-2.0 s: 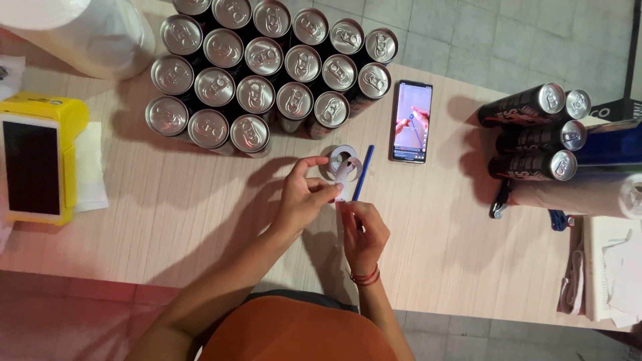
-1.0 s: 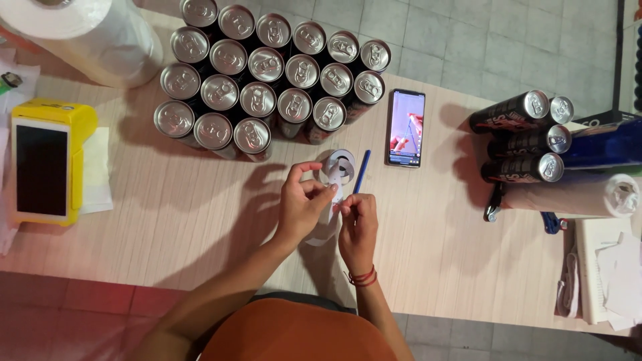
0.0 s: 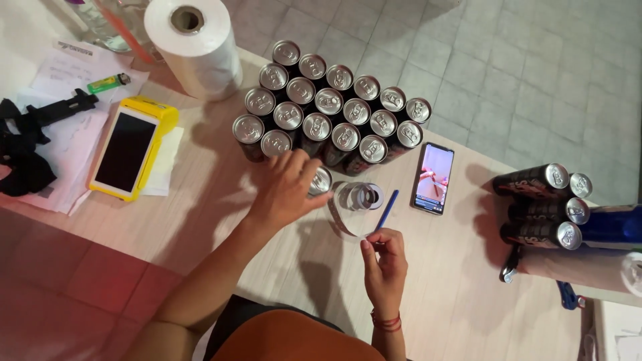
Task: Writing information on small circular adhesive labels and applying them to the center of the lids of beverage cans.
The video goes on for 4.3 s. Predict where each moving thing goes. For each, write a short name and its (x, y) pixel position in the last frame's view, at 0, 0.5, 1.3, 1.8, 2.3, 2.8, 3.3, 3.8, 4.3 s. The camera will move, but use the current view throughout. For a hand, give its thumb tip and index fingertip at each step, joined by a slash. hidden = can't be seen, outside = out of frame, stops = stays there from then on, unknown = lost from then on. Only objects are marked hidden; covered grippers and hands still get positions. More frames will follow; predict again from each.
black drink can: (317, 183) (326, 223) (319, 229) (319, 229) (320, 229) (336, 234) (507, 215) (526, 199) (530, 202)
small white label: (362, 239) (339, 223) (324, 214) (322, 214) (325, 212) hidden hidden hidden hidden
left hand: (330, 194)/(313, 168) (339, 200)/(332, 192) (332, 195)/(329, 200) (333, 196)/(330, 200) (333, 197)/(330, 200) (354, 217)/(349, 207) (368, 234)/(369, 229) (338, 243)/(336, 246) (341, 244)/(340, 244)
right hand: (366, 241)/(368, 242) (344, 223)/(347, 222) (324, 217)/(336, 212) (318, 218)/(336, 210) (328, 213)/(345, 206) (311, 253)/(343, 226) (480, 212)/(506, 221) (498, 192)/(537, 207) (487, 205)/(494, 207)

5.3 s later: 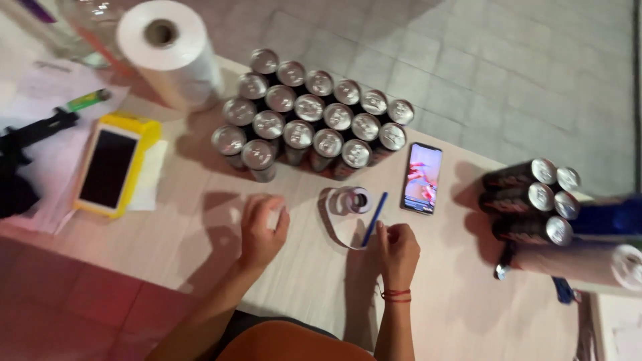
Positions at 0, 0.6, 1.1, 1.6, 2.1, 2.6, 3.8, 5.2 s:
black drink can: (260, 160) (261, 161) (276, 188) (289, 191) (328, 187) stops
blue pen: (374, 220) (391, 216) (333, 261) (350, 275) (379, 281) (369, 300) (387, 287) (383, 277)
left hand: (285, 207)/(282, 201) (274, 168)/(254, 142) (298, 205)/(262, 167) (287, 211)/(292, 174) (309, 207)/(290, 201) (358, 252)/(344, 241) (365, 241)/(361, 228) (365, 240)/(360, 230)
right hand: (380, 222)/(388, 234) (390, 233)/(390, 240) (340, 242)/(338, 226) (357, 252)/(354, 251) (370, 254)/(361, 266) (363, 270)/(356, 284) (369, 261)/(374, 259) (364, 249)/(366, 254)

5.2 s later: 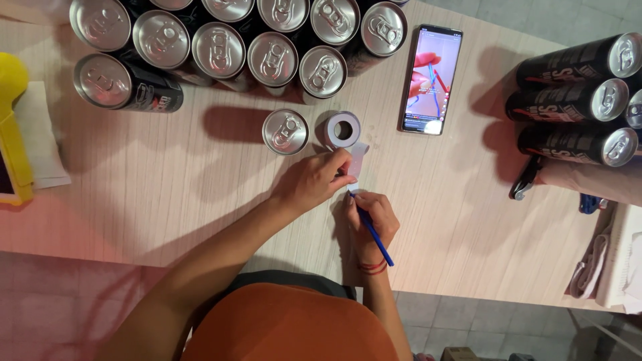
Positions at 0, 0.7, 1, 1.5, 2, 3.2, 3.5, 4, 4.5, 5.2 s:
blue pen: (373, 232) (373, 232) (373, 230) (374, 230) (374, 231) (361, 174) stops
left hand: (352, 181)/(344, 171) (352, 181)/(344, 171) (351, 181)/(343, 172) (351, 181)/(344, 171) (352, 180)/(343, 172) (348, 169)/(335, 149) (347, 172)/(336, 150) (348, 168)/(334, 147) stops
right hand: (349, 196)/(353, 201) (351, 196)/(354, 202) (354, 194)/(356, 202) (353, 194)/(356, 202) (353, 194)/(358, 202) (354, 192)/(361, 185) (347, 188)/(355, 177) (347, 188)/(348, 187) stops

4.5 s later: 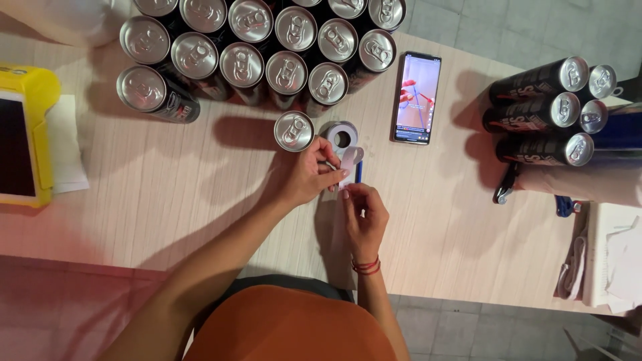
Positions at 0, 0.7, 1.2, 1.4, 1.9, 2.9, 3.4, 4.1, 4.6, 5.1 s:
black drink can: (294, 131) (294, 131) (294, 131) (292, 141) (294, 146) (295, 144) (315, 184) (505, 158) (520, 144) (519, 147)
small white label: (343, 187) (343, 188) (349, 199) (329, 193) (296, 166) (301, 146) hidden hidden hidden hidden
left hand: (347, 173)/(332, 156) (346, 171)/(331, 156) (302, 162)/(267, 149) (313, 148)/(277, 123) (318, 179)/(294, 141) (318, 177)/(293, 144) (326, 211)/(307, 171) (311, 209)/(316, 206) (298, 219)/(302, 215) (309, 214)/(311, 208)
right hand: (347, 191)/(348, 188) (350, 191)/(347, 190) (357, 198)/(354, 201) (337, 194)/(335, 194) (304, 166)/(308, 165) (307, 144)/(321, 143) (301, 207)/(342, 171) (487, 149)/(512, 165) (501, 140)/(539, 157) (451, 158)/(457, 179)

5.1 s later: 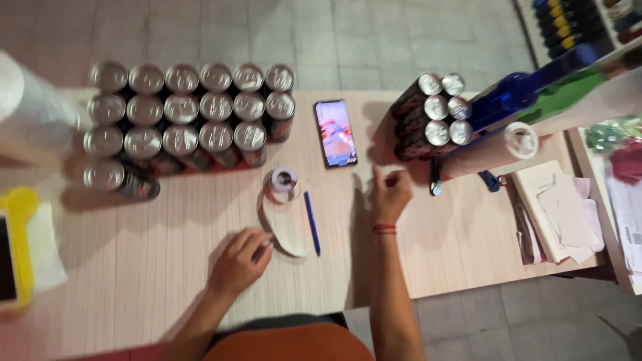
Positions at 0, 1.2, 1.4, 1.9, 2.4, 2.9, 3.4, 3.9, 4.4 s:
blue pen: (312, 223) (312, 223) (312, 223) (307, 224) (305, 213) (305, 249) (294, 238) stops
left hand: (270, 246)/(270, 239) (273, 219)/(271, 218) (275, 218)/(273, 211) (276, 226)/(274, 208) (279, 226)/(276, 209) (272, 217)/(271, 219) stops
right hand: (378, 168)/(388, 183) (308, 274)/(301, 272) (308, 279)/(303, 277) (304, 249)/(319, 250) (316, 238)/(319, 225) (291, 230)/(295, 228) (280, 229)/(285, 231) stops

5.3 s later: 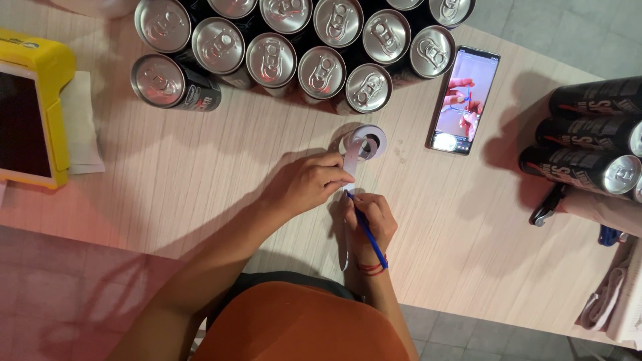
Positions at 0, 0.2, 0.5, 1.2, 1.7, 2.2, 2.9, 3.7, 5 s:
black drink can: (175, 84) (175, 84) (175, 84) (175, 84) (175, 84) (175, 84) (175, 84) (175, 84) (245, 171)
blue pen: (367, 231) (368, 231) (368, 231) (368, 231) (369, 231) (370, 230) (375, 169) (377, 159) (377, 159)
roll of white labels: (367, 142) (366, 143) (366, 143) (366, 142) (367, 142) (368, 141) (365, 146) (364, 149) (355, 166)
small white label: (349, 189) (349, 188) (349, 188) (349, 188) (349, 188) (350, 188) (351, 190) (348, 184) (356, 228)
left hand: (343, 181)/(344, 184) (344, 181)/(343, 184) (343, 181)/(343, 183) (343, 180)/(344, 182) (344, 180)/(344, 183) (345, 180)/(345, 183) (346, 184)/(352, 182) (349, 173)/(350, 165) (271, 179)/(224, 143)
right hand: (348, 199)/(352, 204) (348, 200)/(352, 204) (351, 199)/(354, 205) (351, 200)/(354, 207) (352, 199)/(356, 205) (353, 198)/(357, 205) (363, 201)/(371, 199) (354, 191)/(352, 190) (359, 234)/(359, 234)

